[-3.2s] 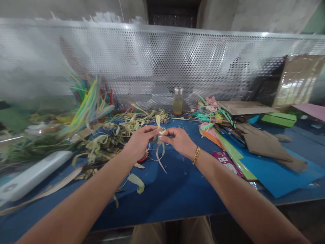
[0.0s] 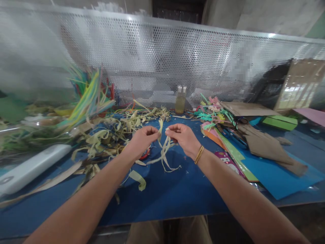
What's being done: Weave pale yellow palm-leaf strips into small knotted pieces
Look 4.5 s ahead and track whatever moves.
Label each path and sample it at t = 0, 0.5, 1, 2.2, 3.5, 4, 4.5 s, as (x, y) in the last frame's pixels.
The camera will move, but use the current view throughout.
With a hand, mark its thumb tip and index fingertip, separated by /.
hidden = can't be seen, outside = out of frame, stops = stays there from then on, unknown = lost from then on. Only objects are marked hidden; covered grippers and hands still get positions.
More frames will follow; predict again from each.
bunch of pale yellow palm-leaf strips: (165, 146) (165, 145) (164, 145) (167, 145) (173, 128) (173, 128) (167, 131)
left hand: (161, 134)/(159, 136) (167, 135)/(162, 137) (165, 134)/(162, 137) (159, 131)/(156, 135) (154, 141)/(151, 151) (169, 141)/(168, 139) (167, 134)/(166, 136)
right hand: (164, 131)/(168, 131) (166, 134)/(166, 135) (166, 135)/(165, 136) (168, 128)/(168, 128) (185, 114)/(187, 116) (182, 116)/(183, 118) (183, 117)/(181, 120)

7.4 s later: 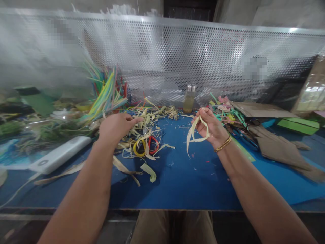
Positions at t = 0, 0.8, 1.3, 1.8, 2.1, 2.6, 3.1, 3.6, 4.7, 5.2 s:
bunch of pale yellow palm-leaf strips: (194, 129) (187, 145) (190, 140) (189, 147) (188, 147) (185, 149) (176, 145) (190, 125) (186, 121) (183, 128)
curled pale palm-leaf strip: (147, 150) (162, 133) (173, 141) hidden hidden hidden hidden hidden hidden hidden
left hand: (140, 120)/(132, 126) (159, 129)/(155, 134) (154, 127)/(150, 123) (168, 131)/(165, 136) (169, 127)/(164, 130) (163, 114)/(161, 120) (177, 128)/(173, 129) (173, 137)/(170, 138) (161, 126)/(161, 132) (155, 117)/(157, 119)
right hand: (201, 111)/(202, 112) (182, 126)/(182, 125) (191, 119)/(190, 120) (182, 132)/(178, 122) (180, 134)/(179, 135) (178, 135)/(177, 131) (175, 130)/(174, 126) (200, 110)/(200, 113) (200, 111)/(201, 113) (193, 114)/(194, 116)

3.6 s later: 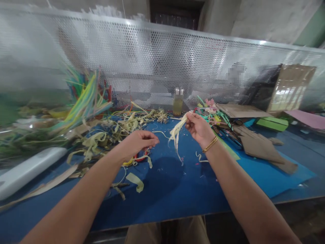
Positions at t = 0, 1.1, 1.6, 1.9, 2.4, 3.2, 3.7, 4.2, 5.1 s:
bunch of pale yellow palm-leaf strips: (178, 129) (174, 125) (171, 132) (159, 150) (154, 149) (155, 148) (154, 149) (154, 149) (153, 157)
left hand: (160, 142)/(158, 144) (148, 131)/(149, 138) (141, 122)/(143, 125) (168, 137)/(168, 138) (164, 135)/(163, 141) (163, 132)/(162, 139) (162, 132)/(165, 140) (161, 132)/(164, 141) (165, 136)/(163, 146)
right hand: (186, 114)/(187, 116) (186, 115)/(188, 117) (180, 118)/(182, 120) (161, 135)/(160, 135) (162, 134)/(160, 127) (164, 131)/(165, 134) (164, 130)/(165, 133) (163, 132)/(165, 134) (164, 133)/(163, 134)

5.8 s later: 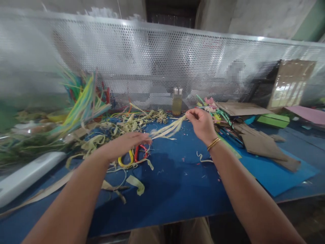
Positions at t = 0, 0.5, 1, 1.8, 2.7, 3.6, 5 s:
bunch of pale yellow palm-leaf strips: (171, 128) (158, 144) (168, 127) (169, 131) (160, 119) (170, 127) (127, 110)
left hand: (150, 136)/(150, 143) (170, 137)/(169, 145) (160, 137)/(160, 143) (161, 142)/(159, 148) (160, 135)/(159, 138) (165, 137)/(170, 143) (133, 118)/(134, 121)
right hand: (187, 114)/(186, 117) (164, 131)/(163, 134) (182, 117)/(181, 119) (186, 116)/(185, 118) (189, 111)/(186, 110) (163, 136)/(167, 140) (146, 134)/(147, 136)

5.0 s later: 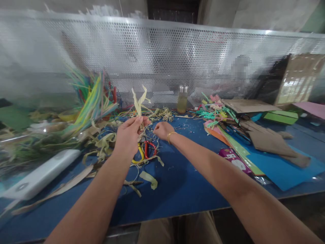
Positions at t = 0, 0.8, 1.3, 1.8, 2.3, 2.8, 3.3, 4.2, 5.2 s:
bunch of pale yellow palm-leaf strips: (139, 108) (179, 148) (177, 151) (175, 153) (190, 150) (146, 107) (160, 120) (165, 122) (167, 124)
thin blue thread: hidden hidden hidden (119, 133) (146, 121) (169, 120) (169, 130) (170, 130) (168, 133)
left hand: (145, 117)/(145, 119) (177, 153)/(178, 159) unknown
right hand: (154, 132)/(155, 134) (164, 128)/(164, 130) (115, 151)/(113, 149) (125, 133)/(126, 133) (153, 121)/(152, 121) (176, 120)/(177, 119) (176, 124)/(177, 124) (175, 125)/(177, 127) (171, 134)/(171, 136)

